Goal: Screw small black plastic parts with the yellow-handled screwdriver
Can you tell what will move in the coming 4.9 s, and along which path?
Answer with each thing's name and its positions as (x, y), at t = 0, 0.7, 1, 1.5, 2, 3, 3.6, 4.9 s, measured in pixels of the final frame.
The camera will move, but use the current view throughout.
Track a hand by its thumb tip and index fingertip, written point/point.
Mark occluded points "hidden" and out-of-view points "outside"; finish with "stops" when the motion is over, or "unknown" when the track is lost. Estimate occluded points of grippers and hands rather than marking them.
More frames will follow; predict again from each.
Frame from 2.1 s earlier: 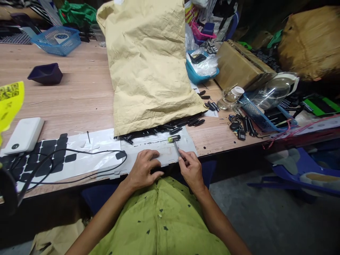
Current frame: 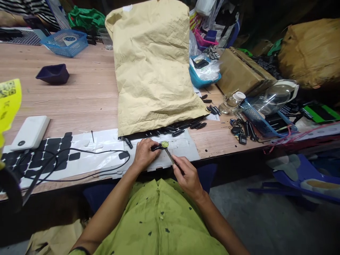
small mallet with yellow and black head: (169, 154) (175, 153) (182, 149) (180, 150) (180, 150) (179, 150) (179, 150) (174, 155)
small black plastic part: (128, 142) (128, 142) (128, 142) (128, 142) (128, 142) (143, 155) (159, 150) (158, 150)
left hand: (157, 149)/(159, 146) (158, 149)/(160, 147) (158, 145)/(160, 146) (156, 142)/(154, 152) (162, 177)/(162, 174) (143, 157)/(139, 160) (158, 151)/(158, 148) (160, 151)/(160, 149)
right hand: (174, 165)/(168, 154) (179, 162)/(172, 153) (186, 158)/(181, 150) (185, 159)/(181, 152) (186, 158)/(180, 152) (184, 158)/(180, 151) (185, 158)/(181, 153) (179, 164)/(172, 156)

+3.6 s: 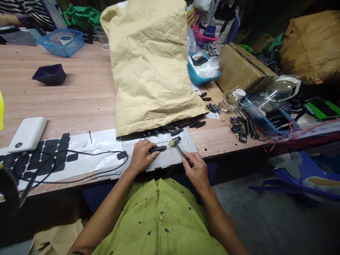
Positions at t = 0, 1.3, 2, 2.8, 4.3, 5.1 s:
small mallet with yellow and black head: (178, 149) (173, 155) (179, 148) (178, 148) (178, 149) (167, 157)
left hand: (157, 151)/(157, 148) (159, 150)/(160, 148) (154, 145)/(152, 154) (162, 176)/(161, 172) (150, 150)/(151, 147) (152, 151)/(155, 147)
right hand: (184, 158)/(180, 152) (179, 164)/(172, 155) (184, 157)/(179, 150) (183, 156)/(179, 149) (180, 159)/(179, 149) (172, 171)/(166, 161)

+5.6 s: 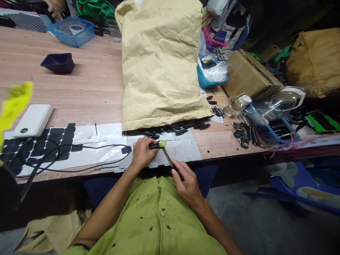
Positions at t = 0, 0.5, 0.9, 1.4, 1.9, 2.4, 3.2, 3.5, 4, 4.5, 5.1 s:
small mallet with yellow and black head: (167, 156) (172, 154) (177, 150) (178, 150) (178, 149) (178, 149) (178, 150) (178, 150) (170, 154) (169, 155) (166, 157)
small black plastic part: hidden hidden hidden hidden hidden hidden (151, 137) (156, 146) stops
left hand: (154, 149)/(157, 145) (154, 149)/(157, 145) (154, 149)/(156, 145) (158, 150)/(158, 148) (157, 173)/(160, 174) (147, 146)/(149, 142) (151, 139)/(150, 137) (154, 148)/(156, 145) (156, 149)/(157, 145) stops
right hand: (174, 170)/(168, 158) (177, 168)/(171, 156) (181, 164)/(177, 154) (183, 163)/(180, 154) (183, 163)/(180, 154) (183, 163)/(180, 154) (183, 162)/(179, 154) (184, 162)/(180, 155) (177, 167)/(171, 158) (176, 169)/(170, 160) (174, 170)/(167, 161)

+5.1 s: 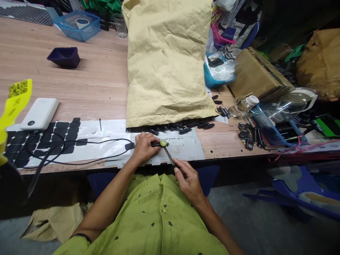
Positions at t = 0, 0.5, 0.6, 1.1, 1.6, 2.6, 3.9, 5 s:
small mallet with yellow and black head: (168, 154) (174, 153) (177, 151) (181, 150) (180, 150) (178, 150) (167, 153) (185, 149)
left hand: (158, 147)/(161, 144) (158, 146)/(160, 144) (158, 146)/(160, 144) (159, 148)/(160, 146) (163, 172)/(165, 169) (157, 144)/(158, 140) (157, 144)/(159, 142) (158, 141)/(159, 142)
right hand: (175, 168)/(169, 159) (180, 167)/(174, 157) (181, 166)/(177, 156) (185, 163)/(182, 155) (184, 164)/(181, 155) (183, 163)/(179, 154) (173, 165)/(167, 157) (189, 162)/(185, 154)

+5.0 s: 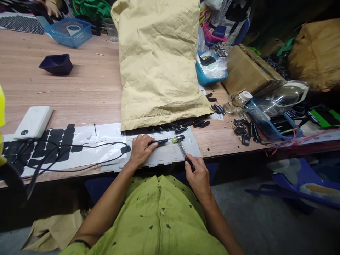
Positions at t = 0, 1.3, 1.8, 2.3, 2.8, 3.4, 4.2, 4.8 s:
small mallet with yellow and black head: (182, 149) (181, 148) (180, 148) (181, 148) (170, 152) (173, 150) (179, 148) (178, 147)
small black plastic part: hidden (149, 128) (147, 136) (157, 144) (156, 143) (158, 143) (158, 147) hidden
left hand: (155, 142)/(156, 143) (155, 127)/(147, 127) (146, 141)/(145, 139) (155, 146)/(156, 143) (157, 145)/(159, 142) (157, 145)/(159, 142) (158, 148)/(158, 147) (164, 175)/(164, 169)
right hand: (187, 161)/(183, 154) (186, 161)/(182, 154) (186, 161)/(182, 154) (186, 160)/(182, 153) (174, 165)/(170, 156) (176, 163)/(172, 154) (183, 160)/(180, 152) (183, 160)/(179, 152)

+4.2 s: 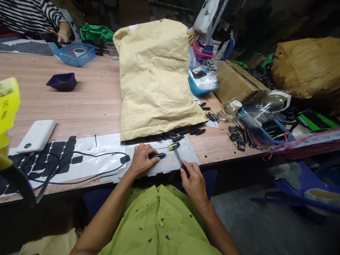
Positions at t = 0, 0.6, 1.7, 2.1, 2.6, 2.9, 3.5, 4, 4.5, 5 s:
small mallet with yellow and black head: (178, 156) (177, 155) (177, 156) (178, 155) (176, 157) (167, 158) (166, 160) (180, 156) stops
left hand: (157, 157)/(158, 156) (164, 185)/(164, 178) (157, 154)/(158, 152) (152, 154)/(152, 150) (155, 152)/(155, 149) (155, 152)/(156, 149) (155, 152)/(156, 150) (156, 152)/(155, 151) (160, 184)/(162, 182) (157, 181)/(161, 182)
right hand: (183, 169)/(179, 161) (183, 169)/(178, 161) (183, 168)/(179, 161) (183, 169)/(179, 161) (179, 171)/(177, 163) (171, 171)/(167, 163) (172, 172)/(168, 164) (186, 168)/(181, 160) stops

